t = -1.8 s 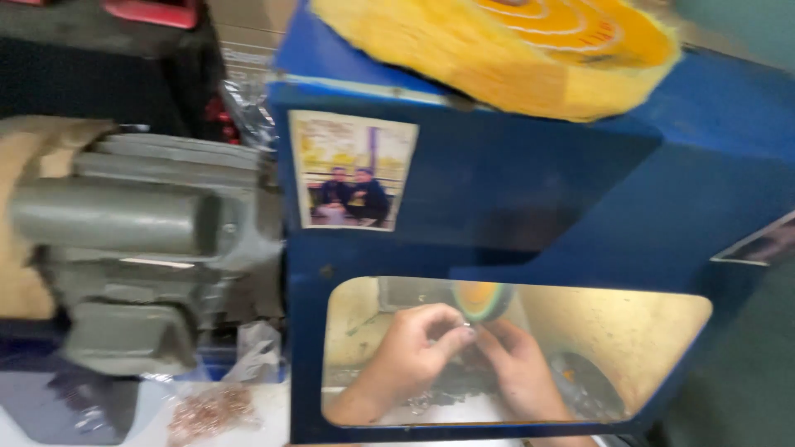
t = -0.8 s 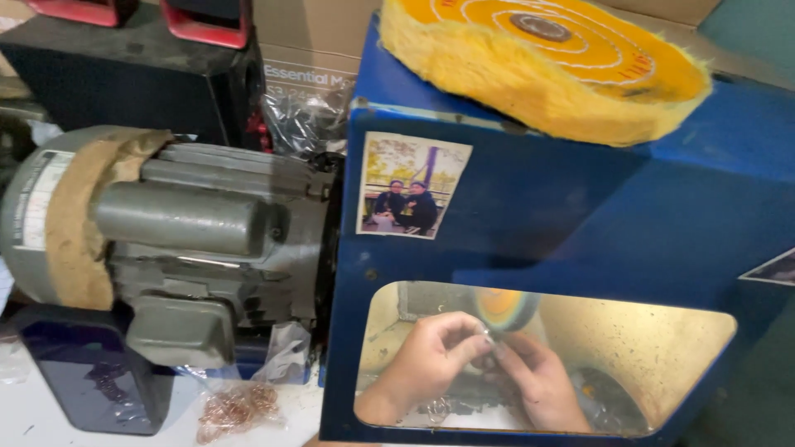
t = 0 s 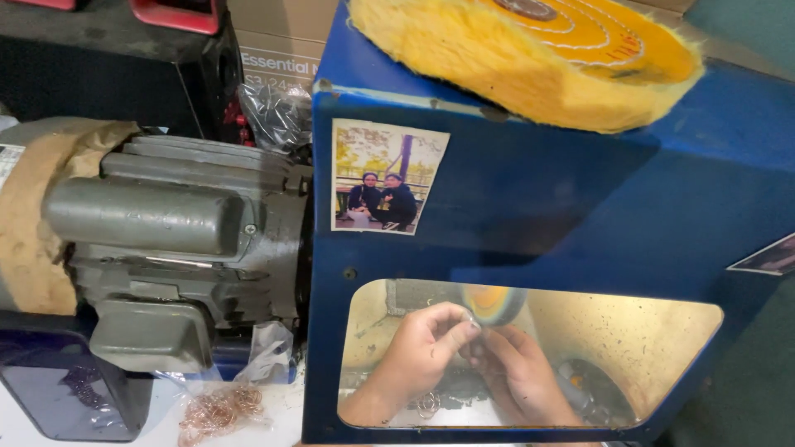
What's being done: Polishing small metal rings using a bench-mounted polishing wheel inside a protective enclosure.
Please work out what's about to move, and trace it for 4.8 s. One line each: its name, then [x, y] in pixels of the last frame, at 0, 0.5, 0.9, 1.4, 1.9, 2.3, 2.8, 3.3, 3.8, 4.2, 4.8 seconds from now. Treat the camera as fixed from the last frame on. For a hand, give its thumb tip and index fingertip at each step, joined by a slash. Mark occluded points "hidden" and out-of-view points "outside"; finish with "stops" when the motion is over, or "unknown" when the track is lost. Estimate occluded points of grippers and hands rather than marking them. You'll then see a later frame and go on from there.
small metal ring: [476, 324] [479, 333] [476, 323] [477, 328] [489, 338] [476, 327] [482, 346] [482, 338] [470, 325] [478, 327] [478, 328]
left hand: [478, 325]/[480, 333] [477, 334]/[476, 341] [475, 322]/[480, 334] [478, 325]/[487, 336] [483, 337]/[485, 342] [481, 332]/[481, 346] [481, 351]/[481, 344] [478, 333]/[477, 341] [468, 323]/[467, 330] [479, 328]/[482, 338] [476, 325]/[481, 338]
right hand: [480, 329]/[469, 341] [490, 344]/[479, 338] [484, 329]/[473, 340] [489, 334]/[474, 341] [498, 349]/[492, 343] [488, 335]/[476, 337] [494, 356]/[490, 348] [494, 347]/[490, 342] [477, 335]/[465, 339] [489, 330]/[472, 329] [483, 339]/[471, 330]

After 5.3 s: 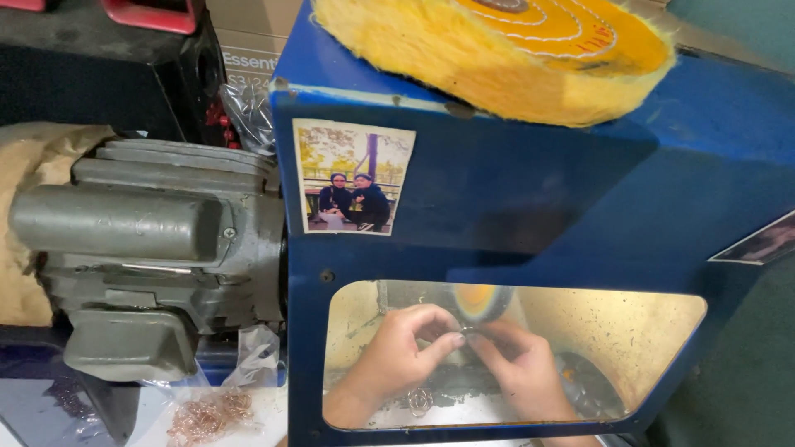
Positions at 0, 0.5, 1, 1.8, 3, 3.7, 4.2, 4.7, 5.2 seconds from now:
small metal ring: [465, 333] [461, 322] [466, 316] [473, 322] [468, 317] [472, 321] [470, 329] [468, 329] [466, 335]
left hand: [463, 335]/[461, 337] [461, 330]/[461, 333] [465, 321]/[463, 321] [467, 333]/[466, 329] [464, 328]/[458, 334] [465, 321]/[465, 325] [466, 333]/[462, 340] stops
right hand: [472, 341]/[466, 331] [466, 331]/[455, 329] [478, 324]/[466, 322] [478, 326]/[475, 320] [479, 327]/[473, 317] [480, 328]/[469, 321] [477, 341]/[469, 332] [473, 341]/[468, 328] [469, 346]/[468, 345]

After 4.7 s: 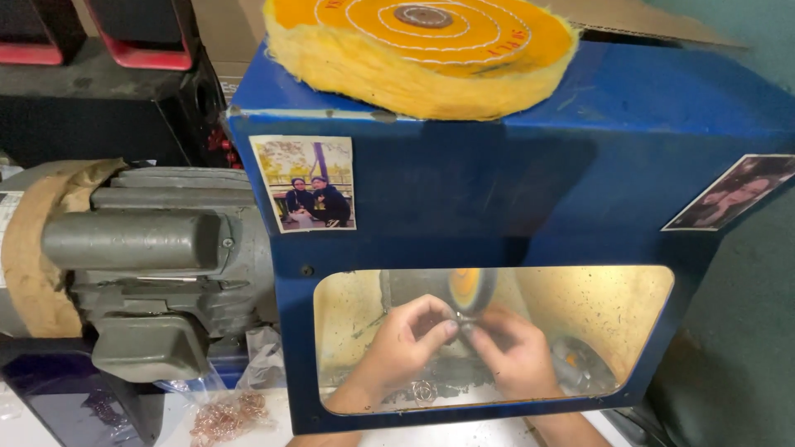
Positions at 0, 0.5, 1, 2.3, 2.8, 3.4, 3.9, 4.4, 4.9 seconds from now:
left hand: [457, 323]/[456, 328] [459, 319]/[461, 330] [455, 314]/[467, 328] [445, 328]/[448, 321] [442, 327]/[451, 320] [455, 328]/[459, 324] [458, 326]/[462, 320] [471, 346]/[459, 333] [454, 333]/[457, 332]
right hand: [468, 330]/[463, 318] [463, 335]/[463, 334] [462, 321]/[453, 316] [465, 340]/[460, 333] [461, 345]/[457, 333] [462, 338]/[461, 332] [466, 333]/[468, 324] [464, 343]/[466, 339] [462, 343]/[462, 338]

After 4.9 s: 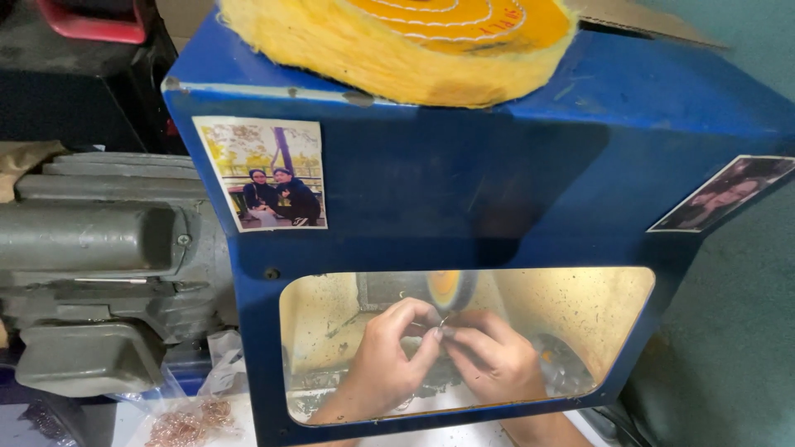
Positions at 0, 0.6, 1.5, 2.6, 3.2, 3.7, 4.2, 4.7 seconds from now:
left hand: [437, 331]/[440, 329] [440, 331]/[442, 332] [437, 317]/[439, 318] [425, 321]/[423, 330] [434, 315]/[433, 328] [442, 325]/[441, 323] [438, 319]/[440, 331] [438, 319]/[444, 330]
right hand: [445, 340]/[444, 335] [439, 352]/[443, 343] [437, 321]/[442, 317] [433, 342]/[440, 331] [439, 329]/[443, 331] [450, 337]/[451, 334] [448, 326]/[455, 334] [447, 324]/[448, 327]

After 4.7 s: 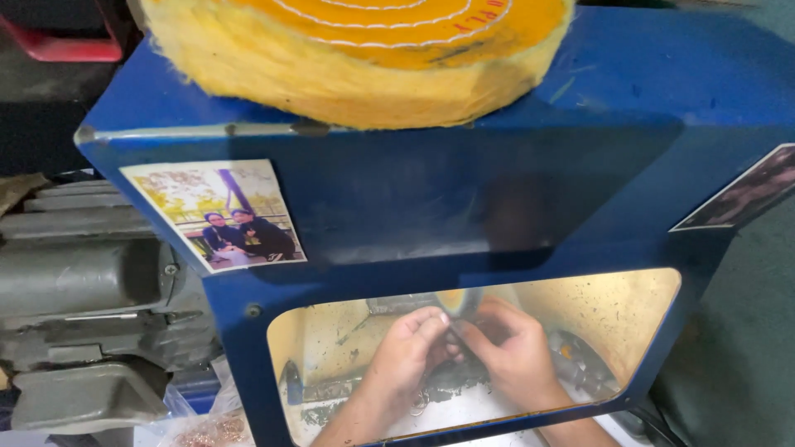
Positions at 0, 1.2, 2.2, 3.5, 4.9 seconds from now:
small metal ring: [447, 319] [451, 316] [448, 316] [414, 300] [458, 335]
left hand: [449, 319]/[457, 330] [446, 315]/[448, 314] [443, 316]/[442, 316] [426, 305]/[426, 328] [458, 343]/[456, 336]
right hand: [459, 324]/[461, 327] [458, 316]/[448, 316] [463, 321]/[455, 326] outside [470, 325]/[464, 317]

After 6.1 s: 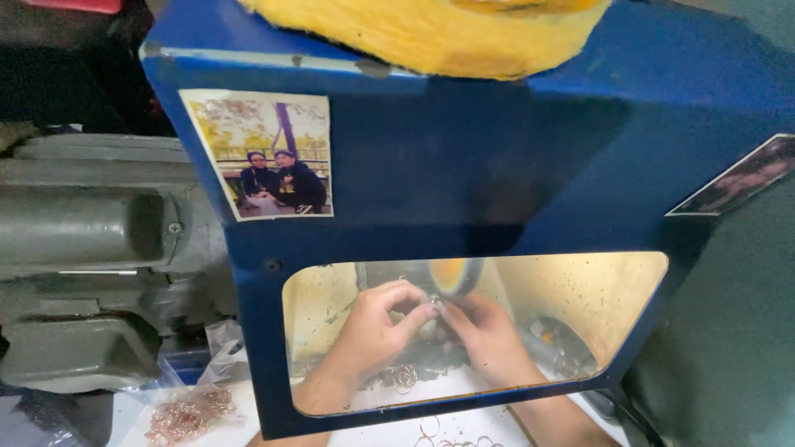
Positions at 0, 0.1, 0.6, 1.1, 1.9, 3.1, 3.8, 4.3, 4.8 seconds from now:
small metal ring: [436, 302] [417, 287] [404, 276] [404, 274] [410, 280] [442, 296] [445, 298] [446, 294] [446, 305]
green polishing compound bar: [442, 308] [442, 307] [440, 314] [441, 302] [431, 320] hidden hidden hidden hidden
left hand: [436, 305]/[436, 315] [418, 288]/[415, 298] [404, 278]/[404, 274] [404, 277]/[403, 274] [410, 283]/[411, 286] [441, 300]/[439, 307] [444, 301]/[444, 310] [444, 295]/[448, 303] [445, 310]/[445, 317]
right hand: [437, 302]/[427, 305] [438, 307]/[433, 298] [446, 325]/[430, 288] [439, 301]/[436, 296] [419, 332]/[423, 308] [446, 295]/[437, 308] [451, 297]/[442, 306] [459, 297]/[442, 297] [456, 311]/[446, 310]

